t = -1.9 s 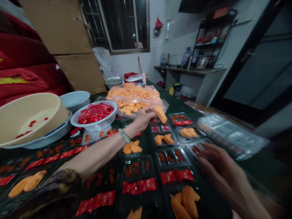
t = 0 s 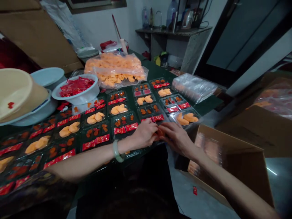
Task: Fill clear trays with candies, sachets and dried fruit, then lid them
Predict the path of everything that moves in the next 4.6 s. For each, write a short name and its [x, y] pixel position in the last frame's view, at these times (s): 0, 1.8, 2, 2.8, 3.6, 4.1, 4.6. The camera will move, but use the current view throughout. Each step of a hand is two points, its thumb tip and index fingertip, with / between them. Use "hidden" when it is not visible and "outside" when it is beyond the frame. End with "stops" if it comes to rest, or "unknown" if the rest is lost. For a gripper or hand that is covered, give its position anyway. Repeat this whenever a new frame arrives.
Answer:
clear plastic lid: hidden hidden hidden [90, 45] [69, 72] [156, 92] [173, 102]
clear plastic lid: hidden hidden hidden [90, 45] [69, 72] [157, 92] [174, 102]

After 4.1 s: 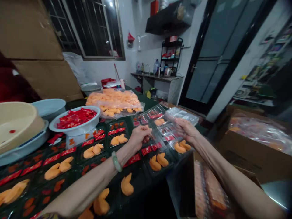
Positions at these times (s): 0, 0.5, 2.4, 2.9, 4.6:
clear plastic lid: [157, 125] [174, 134] [186, 129] [161, 126] [158, 117]
clear plastic lid: [158, 125] [175, 134] [191, 134] [181, 139] [176, 138]
left hand: [152, 128]/[147, 130] [163, 123]/[182, 129] unknown
right hand: [174, 120]/[180, 126] [170, 136]/[175, 146] [193, 130]/[198, 134] [190, 133]/[196, 134] [170, 146]/[170, 133]

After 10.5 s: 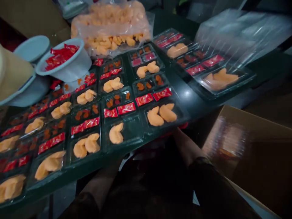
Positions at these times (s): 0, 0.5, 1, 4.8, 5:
stack of clear plastic lids: hidden hidden [179, 138] outside outside

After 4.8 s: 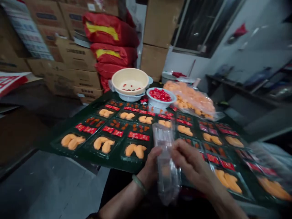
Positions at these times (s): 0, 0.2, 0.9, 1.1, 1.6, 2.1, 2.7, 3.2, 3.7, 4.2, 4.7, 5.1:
stack of clear plastic lids: [166, 161] [170, 144] [156, 136] [153, 135] [147, 132] [156, 133] [169, 128] [166, 129] [162, 131] [161, 133] stops
clear plastic lid: hidden hidden [150, 114] [127, 107] [215, 126] [207, 131] stops
right hand: [167, 150]/[169, 159] [160, 167]/[158, 166] [154, 129]/[151, 131] [142, 117]/[141, 121] [219, 112]/[219, 116] [213, 127]/[216, 129] [184, 120]/[184, 120] [158, 135]/[162, 138] [151, 135]/[157, 139] [153, 135]/[156, 140] stops

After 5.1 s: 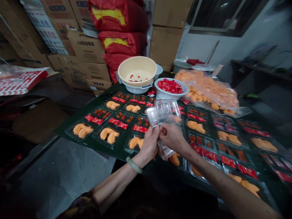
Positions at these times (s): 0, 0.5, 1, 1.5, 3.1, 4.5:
stack of clear plastic lids: [164, 129] [164, 131] [149, 118] [151, 119] [161, 129] [162, 125]
clear plastic lid: [169, 119] [185, 101] [197, 118] [196, 119] [200, 122] [200, 122]
left hand: [158, 125]/[159, 126] [167, 132]/[162, 128] [147, 120]/[143, 116] [149, 121]/[145, 117] [155, 126]/[156, 136] unknown
right hand: [158, 131]/[160, 135] [185, 131]/[187, 132] [206, 118]/[211, 122] [192, 115]/[198, 109] [147, 141]/[151, 139] [143, 146]/[147, 137]

